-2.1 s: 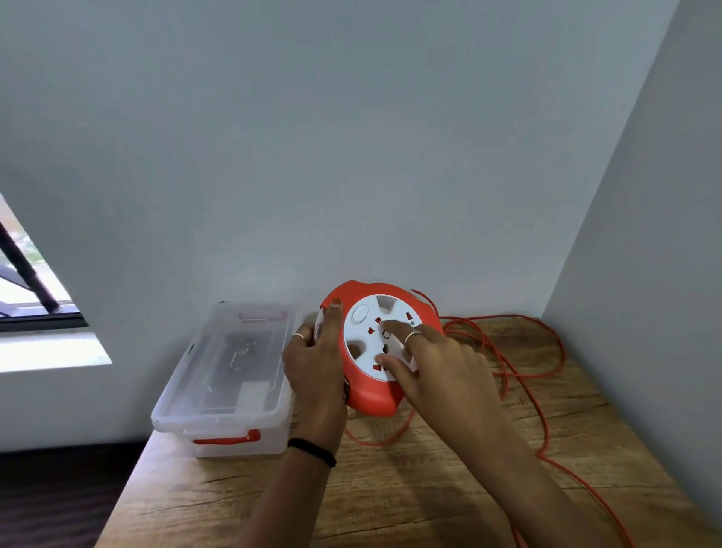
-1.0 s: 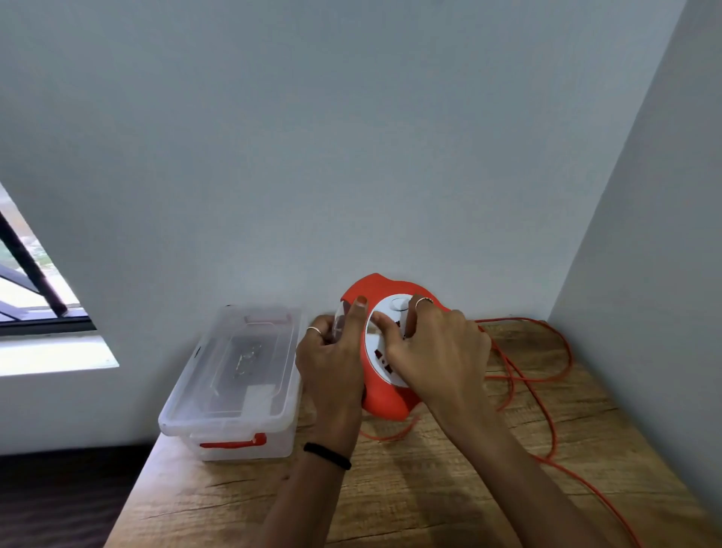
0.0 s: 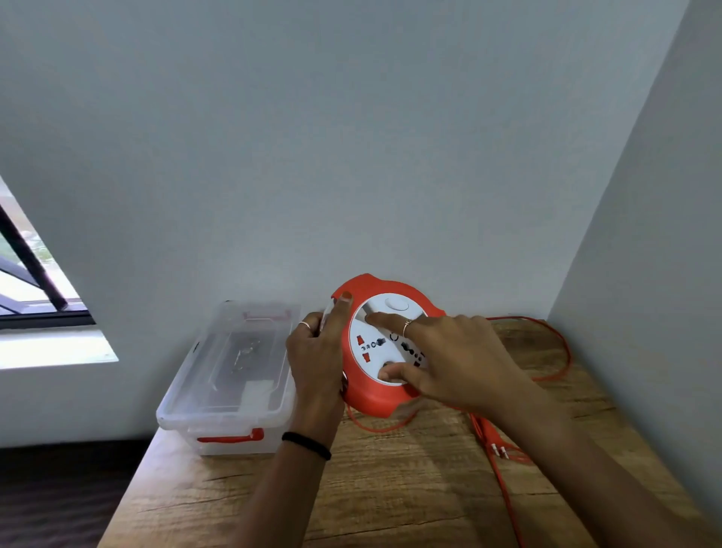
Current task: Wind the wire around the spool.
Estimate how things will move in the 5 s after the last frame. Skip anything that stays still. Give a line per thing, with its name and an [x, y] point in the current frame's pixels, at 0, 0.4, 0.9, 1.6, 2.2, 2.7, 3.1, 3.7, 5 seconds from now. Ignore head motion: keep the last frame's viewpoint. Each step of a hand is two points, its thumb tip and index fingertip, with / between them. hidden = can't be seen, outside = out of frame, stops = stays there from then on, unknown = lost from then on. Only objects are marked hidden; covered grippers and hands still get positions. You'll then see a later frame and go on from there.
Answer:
orange and white extension cord reel: [389, 343] [395, 343] [396, 340] [388, 336] [406, 356] [400, 361] [398, 355] [391, 349] [403, 345]
left hand: [346, 299]/[352, 321] [356, 298]/[359, 322] [361, 296]/[357, 326] [340, 292]/[341, 323] [372, 299]/[358, 330] [367, 306]/[353, 343] [364, 311]/[353, 341] [345, 304]/[344, 342] [365, 293]/[355, 327]
right hand: [373, 369]/[360, 302] [372, 354]/[392, 309] [374, 319]/[413, 285] [411, 361]/[380, 316] [410, 383]/[365, 332] [389, 397]/[374, 335] [371, 351]/[406, 304] [417, 335]/[410, 305] [388, 375]/[391, 315]

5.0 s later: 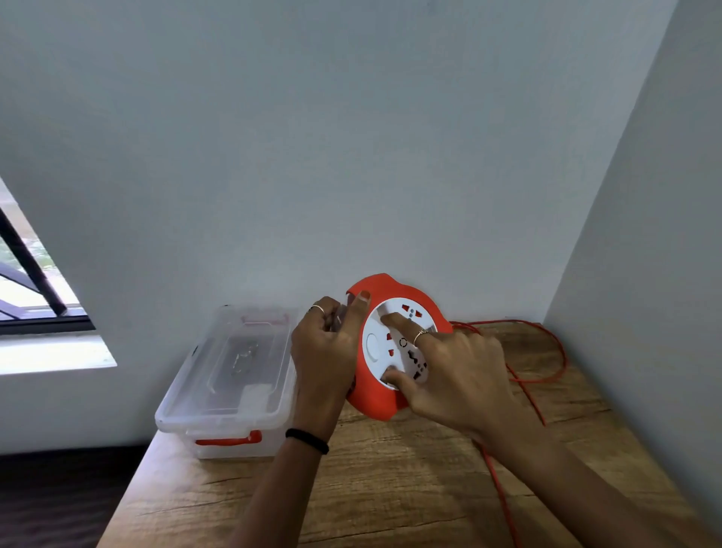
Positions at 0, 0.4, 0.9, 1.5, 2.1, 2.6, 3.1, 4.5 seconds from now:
orange and white extension cord reel: [398, 346] [399, 347] [403, 348] [406, 341] [411, 364] [412, 372] [410, 375] [412, 387]
left hand: [361, 295]/[352, 328] [359, 295]/[349, 332] [364, 297]/[353, 330] [370, 290]/[357, 325] [375, 296]/[359, 334] [382, 311]/[365, 356] [367, 315]/[360, 357] [390, 309]/[358, 350]
right hand: [384, 376]/[387, 317] [377, 373]/[394, 315] [383, 359]/[390, 297] [383, 347]/[404, 294] [386, 354]/[403, 306] [387, 362]/[411, 321] [422, 369]/[421, 338] [421, 411]/[384, 363]

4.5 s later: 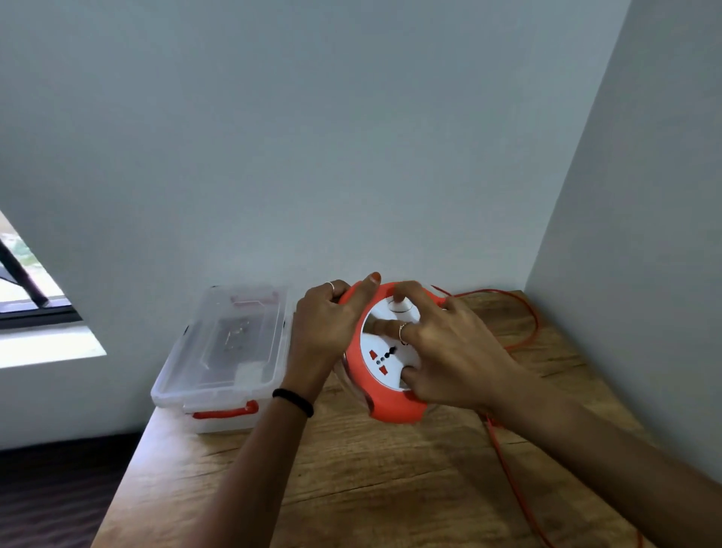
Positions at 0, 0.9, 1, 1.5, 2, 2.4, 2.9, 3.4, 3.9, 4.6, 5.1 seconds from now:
orange and white extension cord reel: [400, 347] [398, 324] [395, 323] [394, 327] [391, 325] [393, 315] [396, 315] [411, 314] [438, 302] [437, 318] [416, 338]
left hand: [376, 274]/[347, 316] [359, 270]/[358, 307] [356, 266]/[346, 307] [361, 258]/[346, 302] [359, 255]/[345, 301] [346, 267]/[350, 304] [339, 271]/[350, 306] [377, 248]/[360, 295] [398, 242]/[388, 290] [389, 275]/[395, 312] [379, 268]/[364, 312]
right hand: [409, 368]/[373, 327] [401, 327]/[406, 283] [413, 334]/[400, 285] [426, 336]/[367, 314] [399, 351]/[368, 308] [367, 312]/[389, 263] [406, 302]/[405, 273] [439, 327]/[385, 301] [432, 322]/[416, 274] [429, 308]/[436, 281] [442, 353]/[392, 318]

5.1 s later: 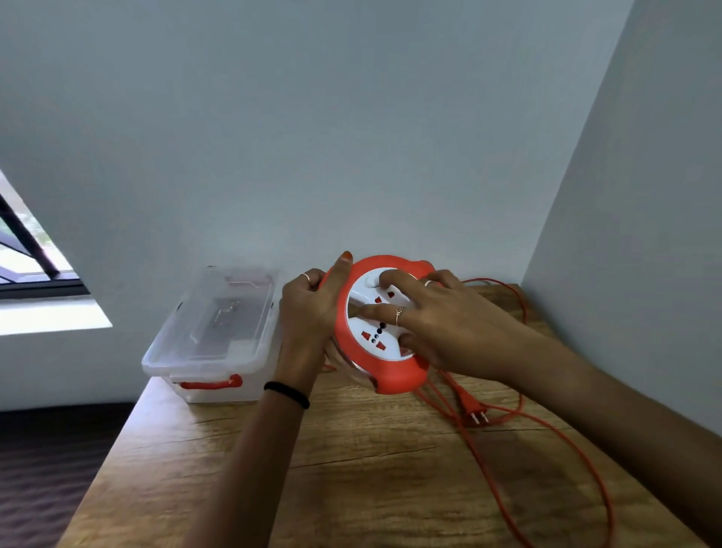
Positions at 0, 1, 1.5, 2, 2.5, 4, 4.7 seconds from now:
orange and white extension cord reel: [386, 322] [368, 300] [363, 304] [372, 312] [370, 314] [358, 318] [357, 319]
left hand: [350, 252]/[340, 295] [328, 250]/[331, 278] [327, 244]/[322, 286] [344, 243]/[330, 288] [337, 254]/[330, 295] [316, 252]/[314, 296] [377, 338]/[353, 296]
right hand: [411, 338]/[363, 302] [341, 286]/[380, 260] [399, 321]/[355, 289] [387, 323]/[358, 297] [348, 322]/[358, 270] [410, 297]/[387, 303] [411, 297]/[388, 303]

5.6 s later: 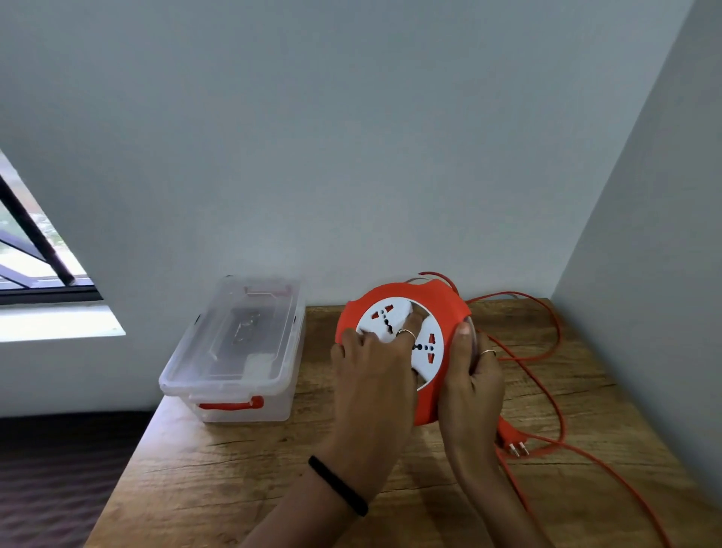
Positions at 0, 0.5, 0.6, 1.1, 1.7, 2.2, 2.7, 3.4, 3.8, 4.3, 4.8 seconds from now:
orange and white extension cord reel: [403, 350] [396, 364] [396, 366] [402, 362] [417, 367] [422, 357] [411, 365] [419, 365] [414, 366] [413, 362] [410, 370]
left hand: [424, 364]/[410, 294] [378, 370]/[426, 350] [387, 367]/[435, 333] [433, 366]/[420, 304] [453, 351]/[407, 316] [454, 356]/[435, 297] [405, 380]/[452, 350] [451, 364]/[429, 298] [452, 350]/[406, 310] [429, 367]/[437, 316] [401, 380]/[455, 361]
right hand: [461, 331]/[438, 326] [458, 332]/[425, 358] [457, 334]/[428, 364] [467, 331]/[442, 366] [484, 342]/[463, 374] [487, 339]/[455, 343] [477, 342]/[441, 352] [484, 337]/[458, 363] [482, 340]/[453, 363] [482, 332]/[450, 353] [474, 335]/[449, 368]

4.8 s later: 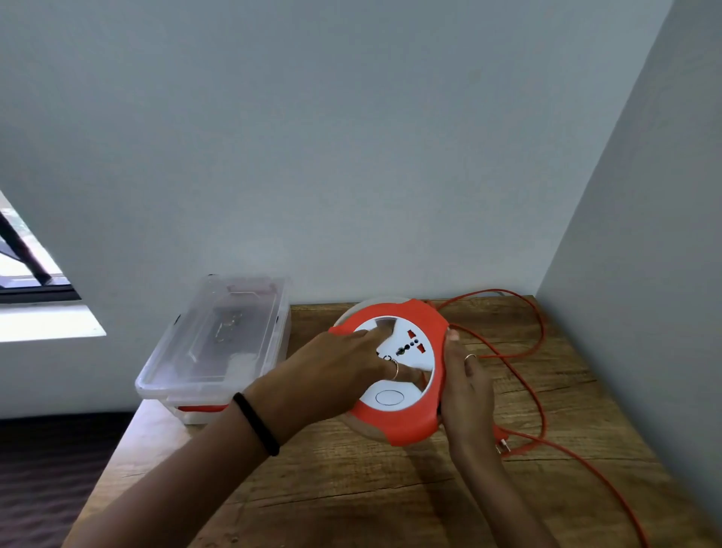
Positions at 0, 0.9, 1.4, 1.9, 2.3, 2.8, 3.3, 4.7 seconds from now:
orange and white extension cord reel: [389, 369] [398, 364] [397, 358] [394, 362] [388, 360] [405, 352] [429, 335] [425, 328]
left hand: [381, 380]/[434, 360] [438, 353]/[400, 299] [432, 355]/[406, 296] [390, 355]/[442, 322] [395, 359]/[442, 324] [394, 360]/[442, 336] [422, 309]/[440, 262] [440, 329]/[450, 276]
right hand: [453, 333]/[429, 367] [468, 331]/[453, 375] [465, 325]/[441, 366] [463, 329]/[433, 362] [454, 317]/[429, 341] [472, 316]/[445, 344] [492, 308]/[454, 330] [499, 312]/[470, 306]

